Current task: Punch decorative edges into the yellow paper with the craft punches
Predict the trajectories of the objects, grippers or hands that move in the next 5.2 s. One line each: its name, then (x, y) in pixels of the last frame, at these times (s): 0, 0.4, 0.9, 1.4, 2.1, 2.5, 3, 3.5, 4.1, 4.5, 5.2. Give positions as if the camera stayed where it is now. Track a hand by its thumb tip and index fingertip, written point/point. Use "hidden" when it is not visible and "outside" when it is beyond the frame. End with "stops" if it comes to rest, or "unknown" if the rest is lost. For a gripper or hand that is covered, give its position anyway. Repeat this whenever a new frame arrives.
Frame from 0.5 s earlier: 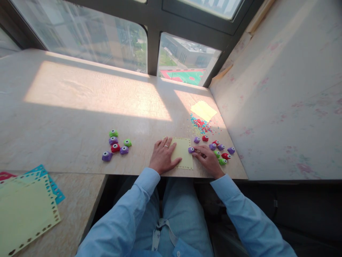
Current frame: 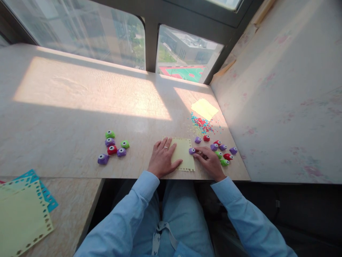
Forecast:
purple craft punch: (192, 151) (192, 150) (192, 151) (192, 151) (192, 151) (191, 150) (192, 151) (191, 151) (192, 151) (191, 151) (205, 143)
right hand: (195, 153)/(193, 149) (194, 153)/(193, 149) (194, 153)/(192, 149) (194, 153)/(193, 148) (194, 149)/(195, 148) (194, 149)/(194, 148) (194, 147)/(195, 148) (192, 148)/(197, 151) (192, 148)/(198, 152) (193, 148)/(196, 151) (205, 144)/(204, 141)

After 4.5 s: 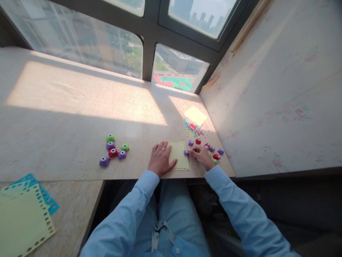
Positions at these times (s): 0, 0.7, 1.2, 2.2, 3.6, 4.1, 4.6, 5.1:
yellow paper sheet with punched edges: (176, 155) (176, 155) (176, 155) (176, 155) (176, 156) (175, 152) (172, 152) (169, 153)
purple craft punch: (186, 153) (198, 145) (197, 150) (167, 162) (152, 152) (151, 152) (152, 151) (154, 150)
left hand: (176, 159)/(172, 148) (176, 160)/(172, 148) (176, 159)/(172, 148) (168, 166)/(168, 159) (172, 170)/(172, 163) (151, 156)/(150, 148) (149, 153)/(154, 147) (153, 154)/(153, 147)
right hand: (188, 150)/(190, 153) (198, 146)/(197, 144) (201, 149)/(197, 148) (173, 170)/(171, 166) (189, 155)/(186, 155) (188, 153)/(183, 153) (184, 152)/(180, 152) (181, 151)/(178, 153)

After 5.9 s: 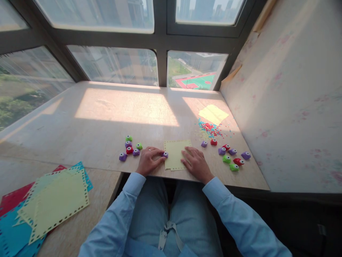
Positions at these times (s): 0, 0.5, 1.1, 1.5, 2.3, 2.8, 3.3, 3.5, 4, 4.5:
left hand: (165, 157)/(165, 153) (164, 155)/(164, 151) (164, 154)/(164, 150) (164, 154)/(164, 150) (159, 148)/(158, 145) (165, 145)/(158, 150) (170, 147)/(160, 151) stops
right hand: (183, 160)/(181, 153) (183, 160)/(181, 153) (183, 160)/(182, 153) (183, 160)/(182, 152) (195, 151)/(192, 152) (194, 151)/(192, 153) (193, 151)/(191, 154) (193, 151)/(191, 154) stops

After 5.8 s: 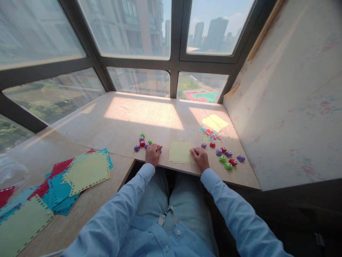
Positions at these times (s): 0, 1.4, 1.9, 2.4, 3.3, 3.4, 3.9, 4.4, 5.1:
left hand: (160, 146)/(161, 149) (166, 148)/(167, 150) (165, 148)/(166, 148) (166, 147)/(166, 148) (177, 152)/(177, 153) (176, 152)/(177, 154) (168, 148)/(168, 149) (165, 147)/(166, 148) (176, 149)/(172, 145)
right hand: (192, 150)/(191, 153) (194, 149)/(192, 151) (193, 149)/(192, 151) (193, 149)/(192, 152) (178, 153)/(175, 152) (178, 153)/(176, 153) (192, 144)/(191, 147) (214, 134)/(212, 136) (206, 146)/(201, 144)

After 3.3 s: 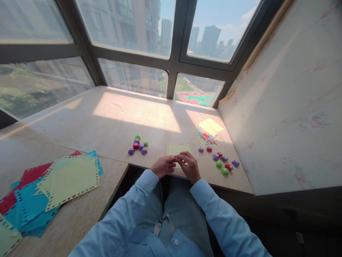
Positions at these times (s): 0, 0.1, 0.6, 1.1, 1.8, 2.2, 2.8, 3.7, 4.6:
purple craft punch: (201, 149) (201, 149) (201, 149) (201, 149) (201, 149) (202, 146) (199, 159) (210, 153) (210, 153)
red craft punch: (209, 149) (209, 149) (209, 149) (209, 149) (209, 149) (209, 149) (209, 149) (209, 149) (198, 152)
left hand: (176, 157)/(176, 158) (175, 157)/(176, 158) (167, 152)/(167, 154) (163, 150)/(163, 152) (174, 153)/(170, 149) (174, 152)/(169, 146) (182, 157)/(179, 148) (186, 161)/(182, 152) (185, 159)/(183, 153)
right hand: (177, 158)/(175, 158) (178, 159)/(175, 158) (191, 149)/(191, 152) (211, 139)/(210, 141) (203, 151)/(199, 148) (203, 148)/(202, 147) (200, 160)/(199, 158) (211, 148)/(209, 146) (200, 154)/(196, 151)

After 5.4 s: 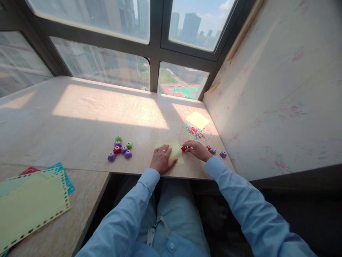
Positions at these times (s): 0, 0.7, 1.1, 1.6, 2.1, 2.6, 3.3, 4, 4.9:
right hand: (186, 150)/(181, 147) (185, 151)/(179, 149) (186, 152)/(180, 150) (183, 154)/(180, 150) (183, 156)/(181, 153) (184, 154)/(183, 152) (184, 154)/(182, 151) (186, 150)/(186, 151) (179, 151)/(186, 151)

